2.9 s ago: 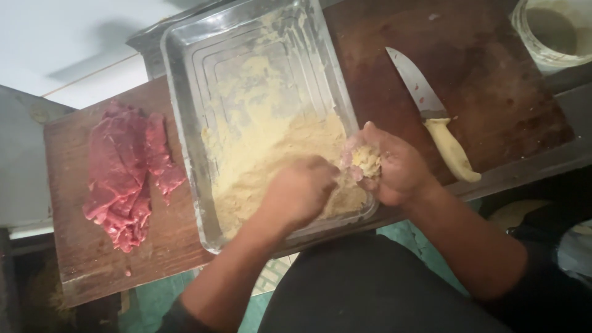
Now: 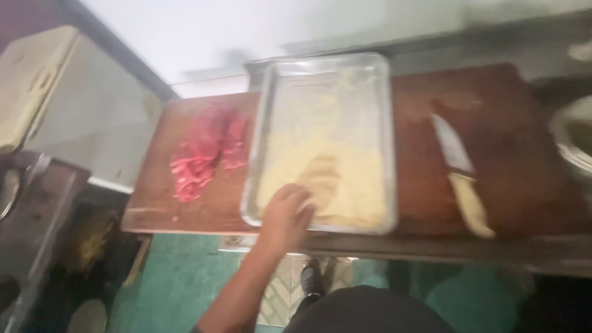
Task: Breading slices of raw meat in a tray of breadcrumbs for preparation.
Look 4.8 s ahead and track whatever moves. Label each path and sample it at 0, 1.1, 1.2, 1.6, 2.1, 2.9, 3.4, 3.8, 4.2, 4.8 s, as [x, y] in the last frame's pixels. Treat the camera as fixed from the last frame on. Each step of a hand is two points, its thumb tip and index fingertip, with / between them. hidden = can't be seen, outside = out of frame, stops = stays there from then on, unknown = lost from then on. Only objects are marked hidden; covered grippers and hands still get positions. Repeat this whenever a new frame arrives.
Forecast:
meat slice: hidden [187, 119] [187, 119] [308, 173] [310, 195] [319, 174] [310, 130] stops
narrow meat strip: [235, 139] [235, 139] [235, 139] [235, 139] [235, 139] [235, 139] [231, 130] [232, 140] [233, 124] [254, 130]
left hand: [311, 210]/[310, 195] [182, 125]/[193, 114] [181, 122]/[185, 99] [287, 189]/[291, 182] [299, 205]/[297, 179] [299, 179]/[297, 174] [235, 140]/[223, 137] [223, 127]/[224, 145] [227, 131]/[230, 125] [284, 183]/[290, 168]
right hand: [557, 238]/[557, 218] [373, 219]/[376, 205] [371, 213]/[372, 199] [344, 190]/[345, 176] [328, 193]/[322, 179] [336, 182]/[334, 172] [338, 194]/[338, 182] [345, 210]/[342, 196] [328, 215]/[326, 203] [327, 213]/[323, 199]

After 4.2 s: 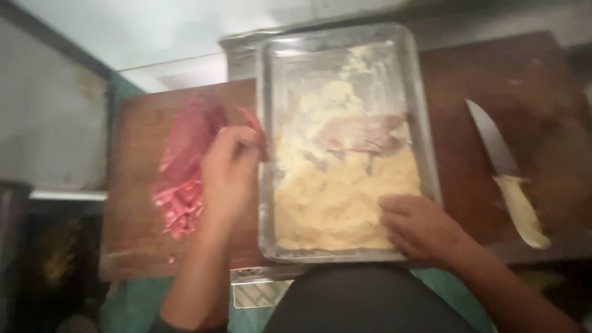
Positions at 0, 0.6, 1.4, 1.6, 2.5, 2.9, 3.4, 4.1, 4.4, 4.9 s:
narrow meat strip: [253, 132] [280, 135] [308, 139] [300, 135] stops
small meat scrap: [237, 177] [237, 177] [237, 177] [237, 177] [245, 185] [343, 186] [333, 170] [322, 153] [318, 157] [318, 157]
meat slice: hidden hidden hidden hidden hidden hidden hidden hidden [202, 122] [188, 139]
left hand: [258, 152]/[263, 144] [334, 205]/[335, 183] [302, 158]/[297, 139] [298, 164]/[298, 157] [234, 171]/[232, 169] [312, 210]/[323, 190] [357, 201]/[346, 189] [308, 167]/[311, 154] [199, 125]/[181, 126] [180, 130]/[178, 126]
right hand: [387, 235]/[381, 220] [383, 231]/[374, 213] [348, 150]/[348, 130] [365, 176]/[363, 158] [397, 234]/[393, 218] [395, 236]/[393, 218] [386, 227]/[381, 208] [390, 233]/[382, 212] [405, 239]/[398, 218] [421, 244]/[414, 223]

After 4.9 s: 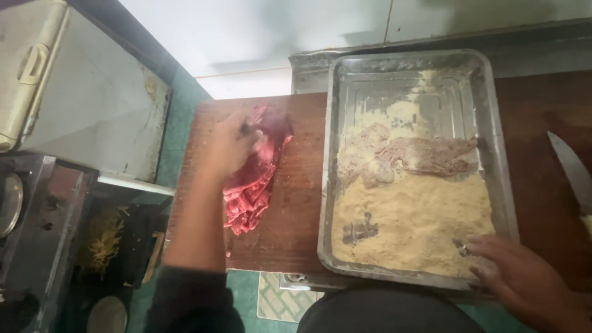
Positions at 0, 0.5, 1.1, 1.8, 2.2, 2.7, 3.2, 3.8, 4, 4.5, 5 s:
meat slice: [259, 143] [405, 204] [412, 217] [409, 223] [418, 146] [413, 139] stops
meat slice: hidden hidden hidden hidden hidden hidden hidden [267, 152] [268, 146] [369, 179] [419, 224]
left hand: [257, 134]/[255, 131] [370, 203]/[385, 210] [394, 218]/[391, 213] [396, 215]/[388, 210] [392, 167]/[394, 160] [410, 212]/[408, 207] [379, 190]/[377, 183] [285, 134]/[280, 121] [261, 131]/[275, 117] [355, 150]/[364, 153] [395, 232]/[389, 206]
right hand: [481, 275]/[475, 252] [483, 275]/[478, 254] [455, 230]/[458, 217] [448, 225]/[443, 216] [463, 165]/[454, 154] [438, 218]/[430, 202] [430, 205]/[429, 189] [455, 257]/[450, 229] [475, 272]/[473, 241] [477, 270]/[477, 241] [452, 226]/[447, 209]

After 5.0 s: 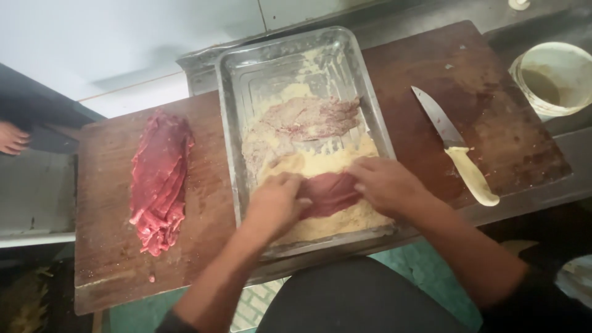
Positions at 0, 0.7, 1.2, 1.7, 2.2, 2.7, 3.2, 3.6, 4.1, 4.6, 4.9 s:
meat slice: [329, 192] [324, 192] [323, 195] [322, 180] [318, 129] [308, 120] stops
meat slice: hidden hidden hidden hidden hidden hidden [177, 161] [169, 170] [183, 182] [303, 175] [328, 191]
left hand: [309, 206]/[300, 184] [294, 198]/[294, 184] [300, 198]/[297, 189] [309, 187]/[309, 183] [279, 138]/[289, 126] [247, 182]/[249, 173] [158, 137]/[157, 128] [143, 131]/[144, 126] [135, 192]/[129, 173] [257, 195]/[262, 186] [300, 195]/[291, 178]
right hand: [357, 187]/[349, 173] [361, 185]/[353, 174] [347, 185]/[346, 181] [336, 179]/[329, 163] [347, 134]/[352, 126] [349, 187]/[347, 179] [358, 209]/[350, 191] [362, 216]/[355, 194] [149, 208]/[143, 185] [319, 156]/[309, 144] [356, 183]/[356, 175]

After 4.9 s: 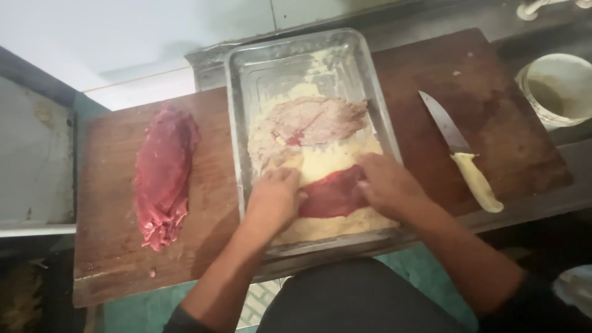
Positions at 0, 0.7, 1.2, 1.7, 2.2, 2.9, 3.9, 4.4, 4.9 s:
meat slice: [331, 194] [332, 189] [334, 191] [299, 66] stops
meat slice: hidden hidden hidden hidden [176, 159] [166, 156] [322, 194] [317, 187] [315, 190]
left hand: [305, 197]/[297, 180] [293, 200]/[298, 188] [304, 199]/[304, 194] [256, 132]/[259, 122] [164, 137]/[155, 119] [159, 139]/[136, 143] [292, 196]/[291, 191] [285, 192]/[287, 180] [297, 191]/[296, 184]
right hand: [361, 187]/[361, 179] [375, 183]/[371, 176] [367, 186]/[363, 178] [366, 146]/[360, 134] [362, 211]/[352, 197] [378, 218]/[370, 200] [352, 182]/[353, 179] [364, 181]/[362, 173] [338, 191]/[329, 180]

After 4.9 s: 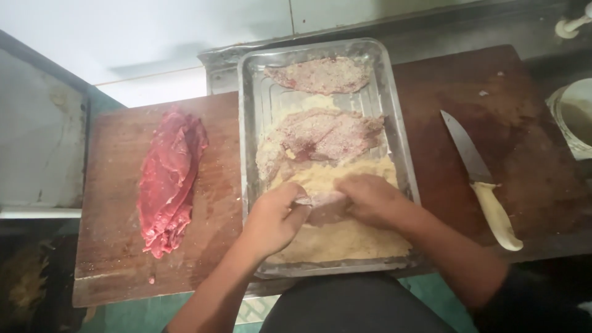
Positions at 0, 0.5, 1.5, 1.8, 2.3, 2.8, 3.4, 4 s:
meat slice: [324, 203] [326, 210] [301, 85] [310, 82] stops
meat slice: hidden hidden hidden hidden [181, 161] [185, 161] [86, 201] [306, 200]
left hand: [306, 211]/[305, 203] [285, 215]/[291, 207] [256, 105]/[261, 93] [141, 137]/[133, 124] [173, 137]/[183, 126] [186, 133]/[186, 133] [77, 177]/[75, 175] [262, 196]/[270, 201]
right hand: [348, 208]/[339, 195] [369, 210]/[367, 212] [348, 96]/[347, 101] [373, 190]/[366, 175] [379, 234]/[374, 214] [367, 251]/[364, 234] [286, 253]/[279, 233] [341, 222]/[337, 216]

